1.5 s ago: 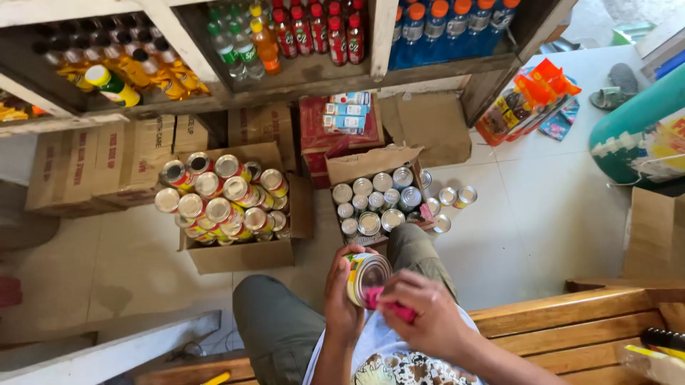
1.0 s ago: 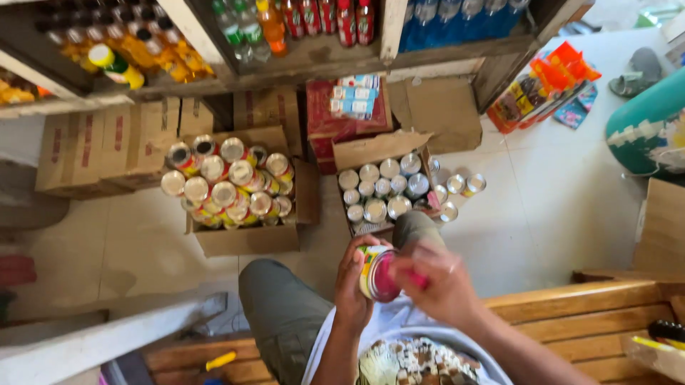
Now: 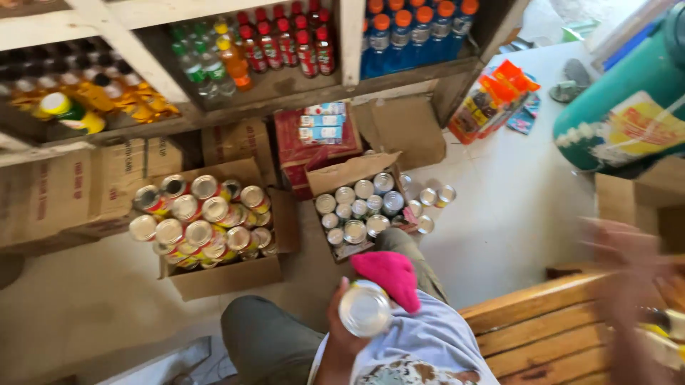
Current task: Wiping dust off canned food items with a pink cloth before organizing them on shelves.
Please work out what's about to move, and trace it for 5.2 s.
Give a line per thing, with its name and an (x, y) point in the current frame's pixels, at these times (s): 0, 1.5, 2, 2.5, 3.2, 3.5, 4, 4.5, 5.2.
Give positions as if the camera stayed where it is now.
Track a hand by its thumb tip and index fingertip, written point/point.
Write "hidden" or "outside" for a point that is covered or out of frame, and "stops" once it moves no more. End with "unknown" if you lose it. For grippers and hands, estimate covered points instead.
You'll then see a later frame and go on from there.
green-labeled food can: (365, 309) (314, 305) (316, 303) (306, 301) (308, 298) (309, 295) (306, 295) stops
pink cloth: (390, 275) (327, 283) (329, 282) (315, 279) (320, 278) (320, 274) (317, 274) (315, 272) (311, 272)
wooden-handled knife: hidden hidden hidden (467, 220) (540, 246) (544, 265) (529, 285) (520, 300) (486, 272)
left hand: (383, 326)/(345, 283) (293, 291)/(314, 287) (295, 288)/(314, 284) (282, 290)/(300, 284) (286, 285)/(304, 281) (287, 283)/(305, 280) (283, 280)/(300, 282) (281, 278)/(298, 281) (281, 282)/(296, 277)

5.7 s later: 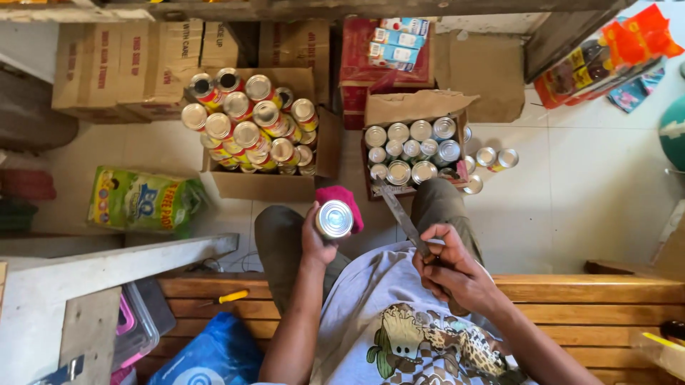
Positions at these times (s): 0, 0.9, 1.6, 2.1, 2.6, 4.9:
wooden-handled knife: (420, 246) (422, 271) (422, 278) (423, 278) (424, 279) hidden
right hand: (426, 270)/(425, 239) (419, 262)/(410, 272) (421, 262)/(414, 284) (427, 256)/(406, 282) (432, 255)/(400, 269) unknown

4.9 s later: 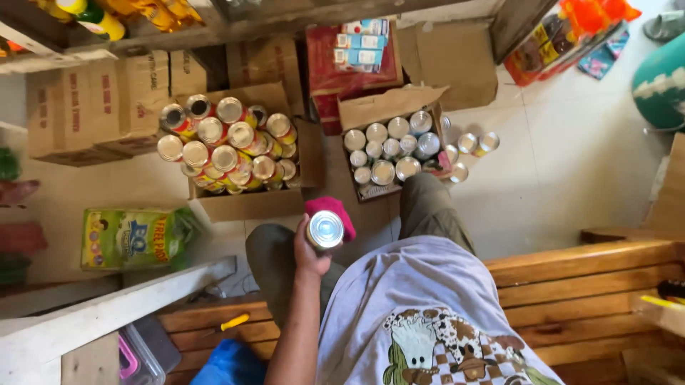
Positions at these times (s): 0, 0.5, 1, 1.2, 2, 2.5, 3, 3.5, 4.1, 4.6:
green-labeled food can: (325, 230) (325, 233) (327, 233) (340, 247) (347, 244) (346, 242) (357, 236) (349, 227) (340, 242) (350, 245)
pink cloth: (333, 211) (331, 212) (343, 211) (364, 222) (348, 271) (353, 250) (373, 235) (376, 251) stops
left hand: (304, 212)/(315, 220) (302, 214)/(314, 221) (305, 215)/(328, 221) (318, 229)/(350, 234) (327, 232)/(339, 226) (328, 231)/(340, 224) (338, 224)/(348, 202) (339, 225)/(339, 195) (325, 222)/(341, 212) (335, 236)/(348, 206)

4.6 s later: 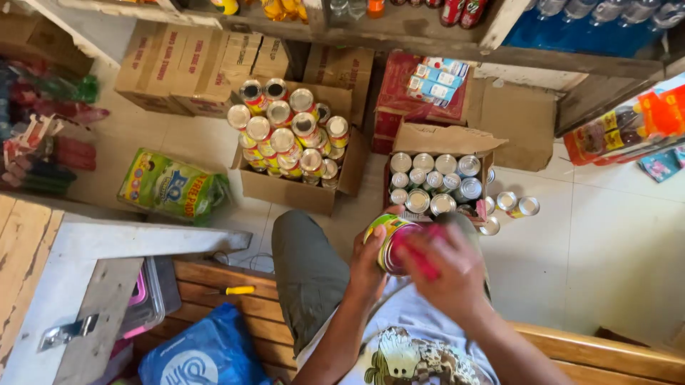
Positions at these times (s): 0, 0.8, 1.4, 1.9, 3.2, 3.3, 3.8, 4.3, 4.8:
green-labeled food can: (392, 243) (395, 243) (396, 243) (404, 245) (411, 250) (413, 253) (415, 251) (418, 236) (415, 234)
pink cloth: (418, 249) (430, 248) (434, 248) (450, 252) (453, 259) (450, 266) (436, 274) (473, 245) (466, 247)
left hand: (382, 229)/(400, 207) (385, 224)/(405, 206) (385, 229)/(405, 206) (401, 242)/(413, 212) (402, 242)/(419, 219) (402, 243)/(418, 219) (387, 231)/(417, 218) (379, 230)/(429, 225) (389, 237)/(421, 227)
right hand: (403, 252)/(405, 237) (412, 246)/(418, 233) (419, 252)/(425, 239) (430, 253)/(439, 238) (434, 261)/(441, 249) (436, 266)/(442, 254) (422, 270)/(428, 255) (474, 242)/(479, 226) (453, 254)/(461, 239)

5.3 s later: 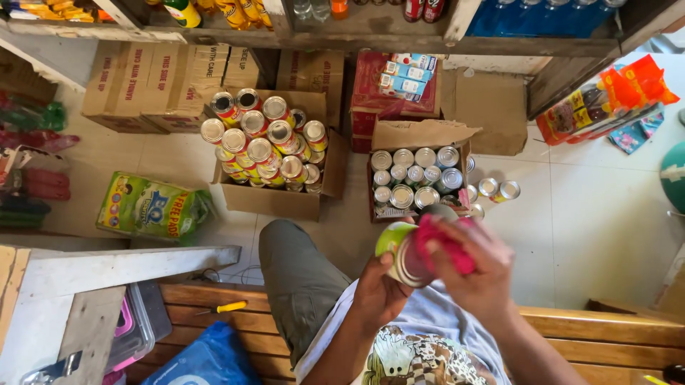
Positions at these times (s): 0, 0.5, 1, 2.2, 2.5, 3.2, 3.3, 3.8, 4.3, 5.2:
green-labeled food can: (405, 252) (405, 252) (394, 255) (389, 251) (385, 253) (376, 252) (382, 250) (390, 250) (394, 249) (396, 255)
pink cloth: (441, 245) (424, 279) (431, 255) (412, 289) (418, 271) (412, 280) (408, 290) (415, 291) (415, 284) (469, 239)
left hand: (389, 256)/(409, 229) (390, 242)/(405, 222) (389, 249)/(400, 225) (375, 249)/(387, 220) (371, 248)/(382, 219) (365, 249)/(373, 220) (370, 249)/(381, 220) (378, 244)/(389, 218) (380, 241)/(396, 218) (402, 272)/(369, 208)
right hand: (427, 251)/(433, 228) (413, 280)/(410, 262) (410, 264)/(414, 250) (398, 286)/(403, 275) (403, 270)/(410, 255) (398, 277)/(401, 268) (392, 291)/(395, 281) (399, 287)/(406, 280) (403, 281)/(408, 272) (462, 236)/(471, 207)

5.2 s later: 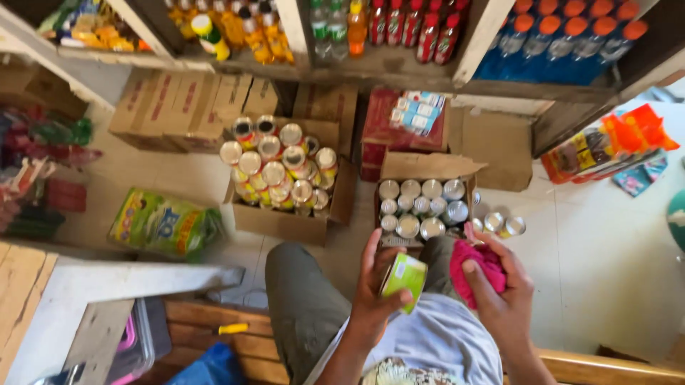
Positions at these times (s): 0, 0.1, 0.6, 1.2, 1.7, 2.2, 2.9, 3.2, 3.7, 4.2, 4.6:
green-labeled food can: (404, 281) (401, 284) (391, 273) (397, 280) (386, 274) (398, 288) (388, 276) (389, 277) (395, 282) (399, 272) (395, 276)
pink cloth: (475, 271) (471, 265) (430, 285) (443, 263) (434, 290) (442, 256) (436, 278) (438, 273) (443, 273) (445, 262) (439, 255)
left hand: (410, 298)/(379, 235) (412, 305)/(369, 238) (410, 286)/(377, 237) (403, 288)/(381, 247) (395, 280)/(378, 249) (399, 294)/(384, 252) (401, 282)/(378, 249) (401, 284)/(380, 252) (405, 289)/(384, 254) (397, 274)/(389, 244) (392, 268)/(383, 249)
right hand: (468, 267)/(477, 239) (462, 265)/(474, 227) (411, 288)/(424, 259) (428, 263)/(429, 256) (420, 283)/(428, 279) (431, 256)/(435, 248) (421, 277)/(429, 268) (425, 273)/(432, 265) (431, 271)/(433, 266) (434, 259)/(440, 246) (427, 258)/(432, 248)

